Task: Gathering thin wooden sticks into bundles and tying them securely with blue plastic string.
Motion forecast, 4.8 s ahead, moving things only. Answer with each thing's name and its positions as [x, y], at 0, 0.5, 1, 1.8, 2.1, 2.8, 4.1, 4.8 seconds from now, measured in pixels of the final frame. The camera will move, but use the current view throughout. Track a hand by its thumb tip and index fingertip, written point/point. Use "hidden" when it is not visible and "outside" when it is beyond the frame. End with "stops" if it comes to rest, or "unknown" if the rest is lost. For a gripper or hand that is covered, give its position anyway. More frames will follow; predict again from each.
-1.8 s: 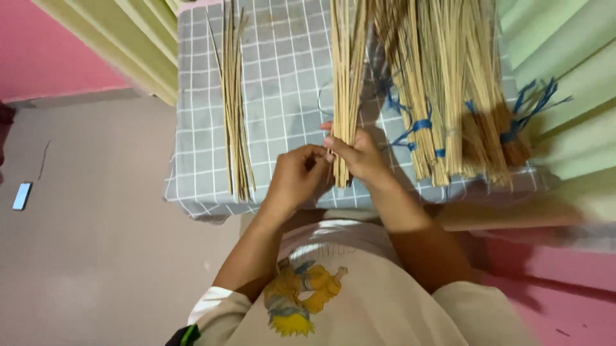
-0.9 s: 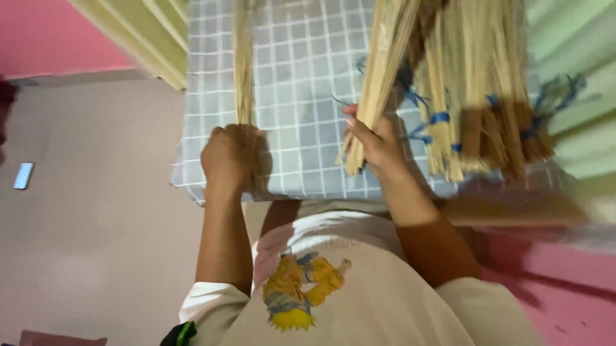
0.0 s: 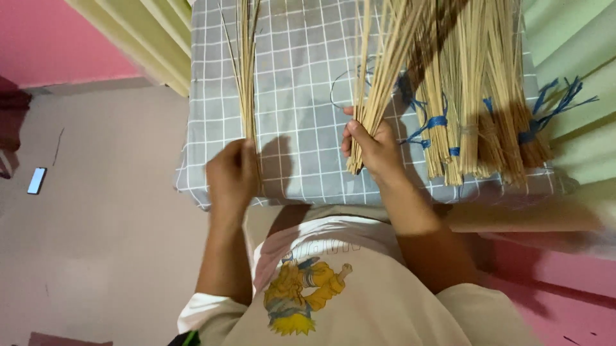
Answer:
bundle of thin wooden sticks: [379, 82] [375, 89] [390, 95] [389, 87] [401, 91] [389, 89] [383, 91] [375, 92]
single thin wooden stick: hidden hidden hidden [357, 80] [225, 81] [226, 87] hidden hidden
left hand: [252, 144]/[257, 146] [259, 157]/[252, 152] [272, 139]/[278, 140] [333, 158]/[337, 158] [235, 144]/[239, 146] [330, 158]/[332, 154] [338, 151]/[335, 146] [235, 153]/[232, 148]
right hand: [351, 119]/[345, 110] [340, 125]/[339, 115] [342, 124]/[346, 111] [334, 138]/[340, 126] [338, 127]/[346, 118] [329, 143]/[335, 133] [334, 132]/[339, 127] [342, 123]/[342, 124]

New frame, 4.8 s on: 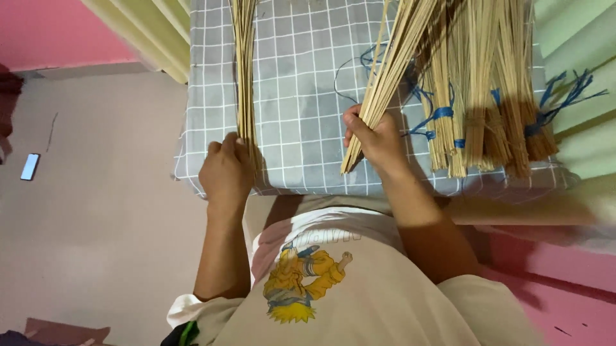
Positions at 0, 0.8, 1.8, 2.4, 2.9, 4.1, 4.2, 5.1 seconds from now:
bundle of thin wooden sticks: [383, 82] [382, 85] [368, 86] [382, 86] [374, 83] [379, 88] [377, 88] [377, 83]
left hand: [238, 143]/[235, 139] [296, 135]/[301, 140] [341, 153]/[347, 155] [245, 149]/[244, 153] [348, 155]/[348, 148] [336, 160]/[340, 152] [322, 150]/[326, 152] [299, 134]/[306, 142]
right hand: [348, 114]/[348, 115] [352, 115]/[344, 111] [350, 116]/[337, 118] [356, 112]/[348, 116] [353, 113]/[338, 123] [345, 120]/[338, 125] [350, 116]/[341, 118] [352, 116]/[342, 120]

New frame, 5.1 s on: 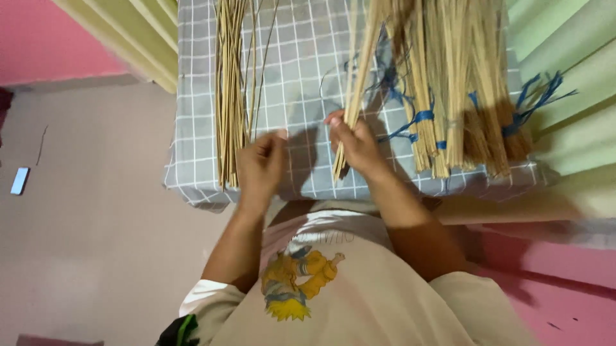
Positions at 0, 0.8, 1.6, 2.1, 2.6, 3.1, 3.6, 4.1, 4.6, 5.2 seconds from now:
bundle of thin wooden sticks: [358, 86] [347, 88] [366, 90] [351, 88] [360, 89] [357, 92] [356, 94] [368, 95] [367, 93] [361, 91]
left hand: [283, 138]/[291, 146] [330, 156]/[336, 158] [252, 158]/[252, 161] [333, 162]/[337, 165] [259, 153]/[250, 151] [320, 151]/[327, 155] [286, 154]/[279, 158] [287, 155]/[292, 157] [256, 158]/[253, 162] [319, 161]/[326, 160]
right hand: [336, 120]/[326, 123] [331, 123]/[320, 130] [336, 121]/[329, 128] [332, 123]/[318, 131] [341, 115]/[332, 130] [335, 118]/[327, 139] [332, 119]/[328, 144] [337, 123]/[325, 119] [346, 114]/[327, 121] [336, 121]/[320, 127]

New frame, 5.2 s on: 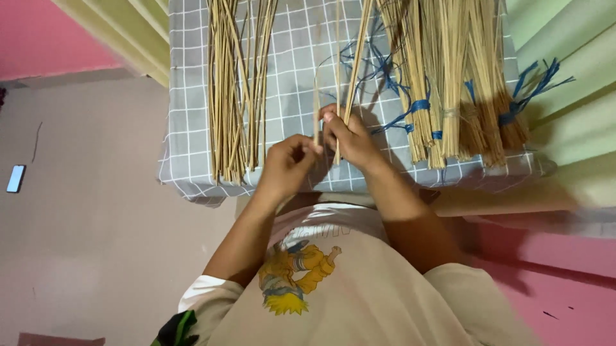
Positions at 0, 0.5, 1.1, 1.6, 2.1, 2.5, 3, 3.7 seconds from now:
bundle of thin wooden sticks: [352, 82] [355, 81] [351, 76] [335, 81] [342, 69] [315, 85] [288, 81] [266, 84]
left hand: [312, 153]/[319, 152] [274, 147]/[272, 144] [295, 148]/[295, 143] [315, 149]/[314, 140] [260, 136]/[263, 130] [280, 151]/[283, 143] [203, 143]/[209, 142] [211, 103]/[206, 122]
right hand: [328, 112]/[313, 119] [332, 108]/[316, 118] [338, 108]/[322, 110] [332, 111]/[324, 108] [333, 107]/[323, 104] [302, 131]/[300, 119] [295, 120]/[293, 103] [223, 120]/[241, 96]

